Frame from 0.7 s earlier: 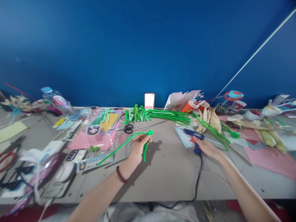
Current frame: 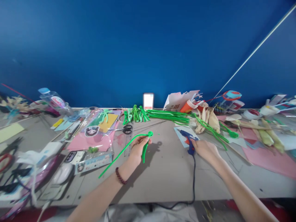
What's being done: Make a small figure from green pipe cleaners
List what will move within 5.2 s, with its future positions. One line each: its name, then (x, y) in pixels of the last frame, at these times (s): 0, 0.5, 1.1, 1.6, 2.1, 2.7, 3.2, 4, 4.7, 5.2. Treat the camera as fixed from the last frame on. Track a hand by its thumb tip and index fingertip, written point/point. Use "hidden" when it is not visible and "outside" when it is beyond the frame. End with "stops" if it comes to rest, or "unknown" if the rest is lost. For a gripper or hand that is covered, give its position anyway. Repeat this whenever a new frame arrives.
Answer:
left hand: (149, 138)/(148, 138) (150, 139)/(147, 138) (150, 139)/(148, 138) (148, 139)/(146, 136) (148, 137)/(148, 139) (147, 137)/(146, 140) (147, 137)/(146, 140) (147, 135)/(149, 139) (145, 134)/(147, 139) (145, 134)/(145, 134)
right hand: (191, 139)/(196, 149) (164, 137)/(161, 134) (154, 138)/(154, 134) (148, 139)/(147, 146) (149, 139)/(147, 144) (151, 138)/(149, 144) (151, 138)/(150, 142) (152, 137)/(151, 143) (152, 137)/(150, 143) (152, 136)/(149, 140)

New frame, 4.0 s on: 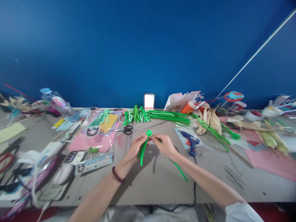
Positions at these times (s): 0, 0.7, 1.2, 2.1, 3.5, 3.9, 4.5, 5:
right hand: (153, 138)/(151, 144) (152, 138)/(150, 144) (153, 137)/(150, 141) (152, 138)/(150, 138) (152, 137)/(150, 137) (152, 137)/(151, 136) (153, 135)/(153, 136) (152, 138)/(151, 138)

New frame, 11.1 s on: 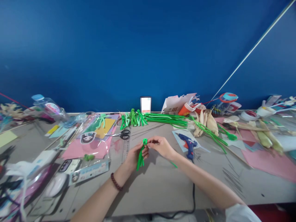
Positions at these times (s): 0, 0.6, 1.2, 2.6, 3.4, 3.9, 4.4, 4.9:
green pipe cleaner figure: (143, 149) (144, 149) (144, 148) (143, 150) (145, 148) (144, 148) (144, 150) (147, 143)
left hand: (144, 144)/(145, 146) (145, 144)/(147, 148) (146, 143)/(147, 150) (144, 144)/(143, 152) (148, 144)/(148, 148) (146, 143)/(147, 150) (146, 145)/(146, 152) (149, 145)/(149, 147)

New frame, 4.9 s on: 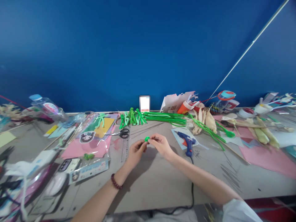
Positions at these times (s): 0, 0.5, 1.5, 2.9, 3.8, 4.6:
green pipe cleaner figure: (146, 141) (144, 146) (143, 147) stops
right hand: (149, 140)/(150, 141) (148, 140)/(149, 140) (146, 141)/(145, 141) stops

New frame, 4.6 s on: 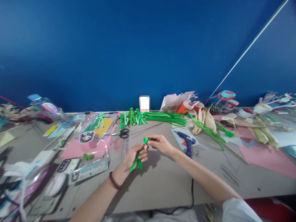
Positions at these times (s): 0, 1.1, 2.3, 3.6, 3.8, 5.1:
green pipe cleaner figure: (142, 148) (142, 146) (142, 148) (144, 141) (143, 141) (144, 143)
left hand: (145, 144)/(145, 149) (145, 141)/(147, 145) (142, 141)/(139, 151) (145, 143)/(144, 138) (144, 142)/(143, 137) (146, 141)/(146, 146)

